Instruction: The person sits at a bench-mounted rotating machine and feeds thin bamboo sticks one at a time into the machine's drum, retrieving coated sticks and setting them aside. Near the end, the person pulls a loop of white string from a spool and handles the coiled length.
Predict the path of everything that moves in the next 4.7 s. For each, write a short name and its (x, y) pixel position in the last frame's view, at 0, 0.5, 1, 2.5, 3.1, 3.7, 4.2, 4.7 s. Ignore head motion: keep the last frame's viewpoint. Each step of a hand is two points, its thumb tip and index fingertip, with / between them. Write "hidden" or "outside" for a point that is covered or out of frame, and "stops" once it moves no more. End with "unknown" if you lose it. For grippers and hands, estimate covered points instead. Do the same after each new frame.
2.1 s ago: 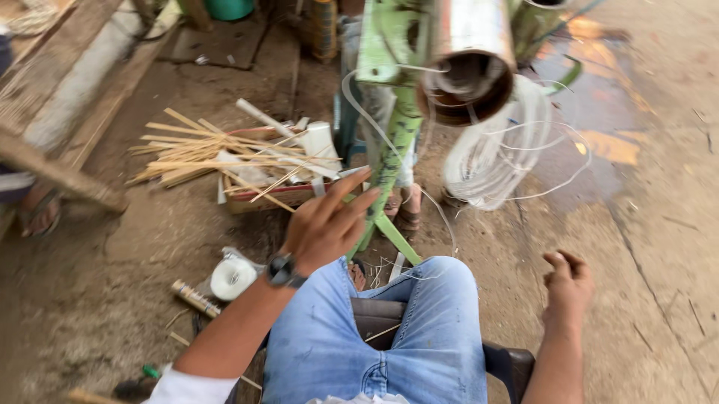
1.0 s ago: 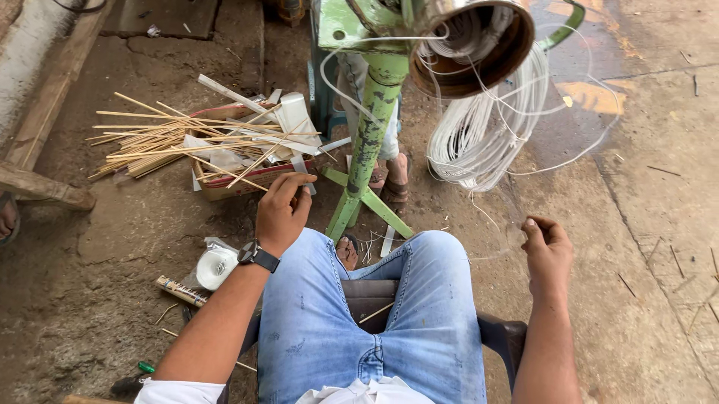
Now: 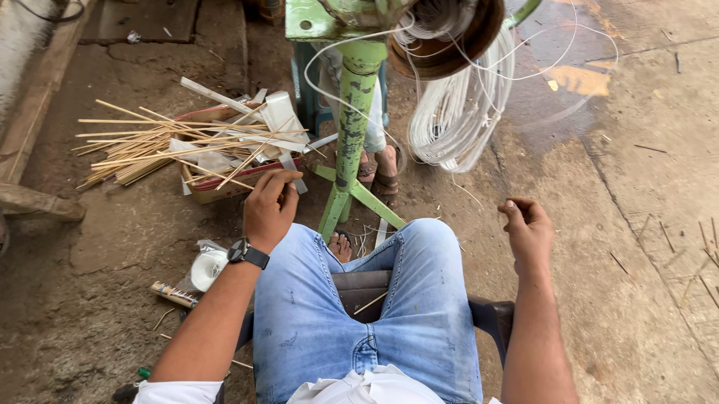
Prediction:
thin white wire strand: (388, 135) (394, 125) (396, 106) (423, 122) (426, 111) (392, 136) (397, 141) (396, 140)
left hand: (292, 185)/(298, 175) (288, 183)/(294, 172) (293, 185)/(298, 173) (305, 183)/(310, 175) (307, 183)/(311, 176) (292, 184)/(298, 175) stops
right hand: (510, 204)/(508, 201) (505, 201)/(503, 198) (510, 201)/(507, 199) (514, 193)/(515, 198) (514, 195)/(513, 196) (497, 202)/(495, 200) (494, 200)/(493, 197) (491, 201)/(490, 198)

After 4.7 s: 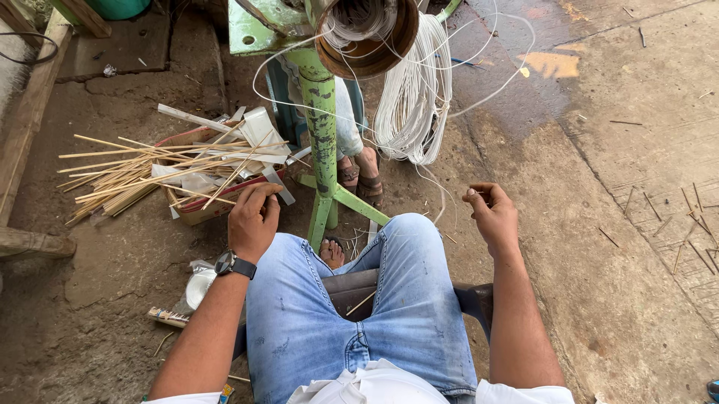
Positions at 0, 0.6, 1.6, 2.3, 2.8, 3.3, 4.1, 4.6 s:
thin white wire strand: (373, 143) (369, 139) (401, 120) (399, 119) (396, 116) (397, 114) (403, 123) (400, 114)
left hand: (273, 196)/(279, 187) (276, 197)/(281, 187) (291, 197)/(294, 187) (296, 195)/(300, 188) stops
right hand: (471, 191)/(471, 188) (473, 192)/(472, 188) (485, 188)/(485, 186) stops

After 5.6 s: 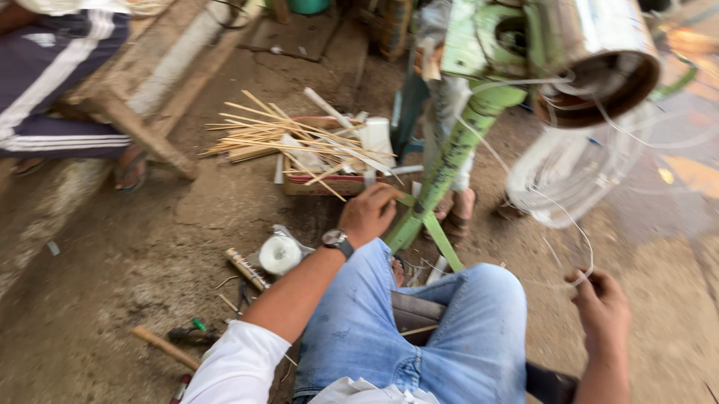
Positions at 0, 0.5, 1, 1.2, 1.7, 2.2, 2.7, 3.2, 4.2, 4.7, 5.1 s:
small coil of white wire: hidden hidden hidden hidden hidden hidden hidden hidden (666, 138) (660, 298) (622, 313)
thin white wire strand: (522, 185) (505, 178) (497, 169) (501, 168) (505, 179) (502, 178) (503, 175) (515, 171) stops
left hand: (392, 202)/(398, 196) (385, 200)/(392, 195) (380, 191)/(375, 169) (383, 198)/(385, 184) (384, 200)/(387, 185) (384, 200)/(388, 185) (384, 201)/(388, 186) (387, 202)/(392, 190) (427, 236)/(436, 228) (468, 267)/(497, 261) (592, 282)/(630, 259)
right hand: (580, 275)/(578, 271) (570, 272)/(569, 269) (566, 272)/(565, 268) (565, 274)/(564, 269) (565, 271)/(563, 267) (564, 271)/(564, 268) (564, 271)/(562, 269) (615, 251)/(611, 247) (715, 53)/(701, 65) outside outside

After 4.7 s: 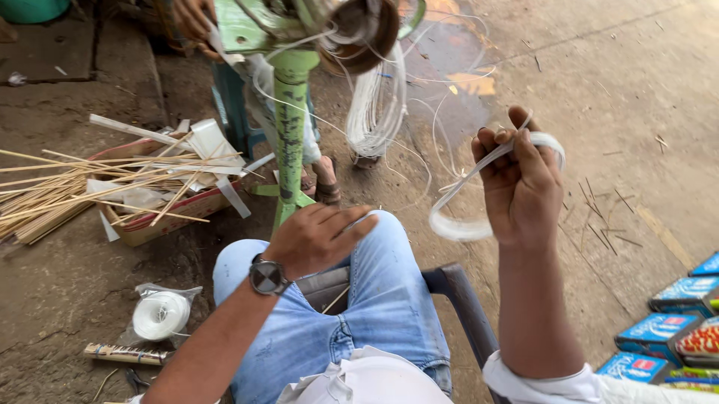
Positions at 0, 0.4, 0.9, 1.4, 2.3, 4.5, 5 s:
small coil of white wire: (485, 185) (468, 210) (434, 231) (418, 249) (405, 251) hidden hidden
left hand: (351, 232)/(371, 215) (441, 197)/(456, 166) (406, 218)/(428, 197) (397, 226)/(418, 177) (348, 112)/(357, 99) (415, 122)/(454, 119) (348, 267)/(360, 249)
right hand: (529, 137)/(518, 116) (559, 179)/(546, 154) (498, 241)/(499, 216) (475, 255)/(458, 236) (466, 254)/(451, 236) unknown

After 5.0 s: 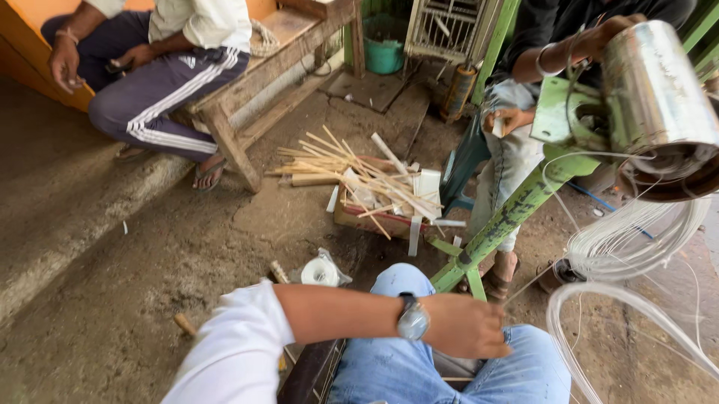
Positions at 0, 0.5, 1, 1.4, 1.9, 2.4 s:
small coil of white wire: hidden (614, 361) (566, 385) (556, 358) (558, 389) (556, 386)
left hand: (487, 348)/(508, 344) (558, 288)/(585, 322) (498, 282)/(510, 322) (459, 262)/(488, 305) (528, 315)/(546, 299) (564, 318)/(557, 310)

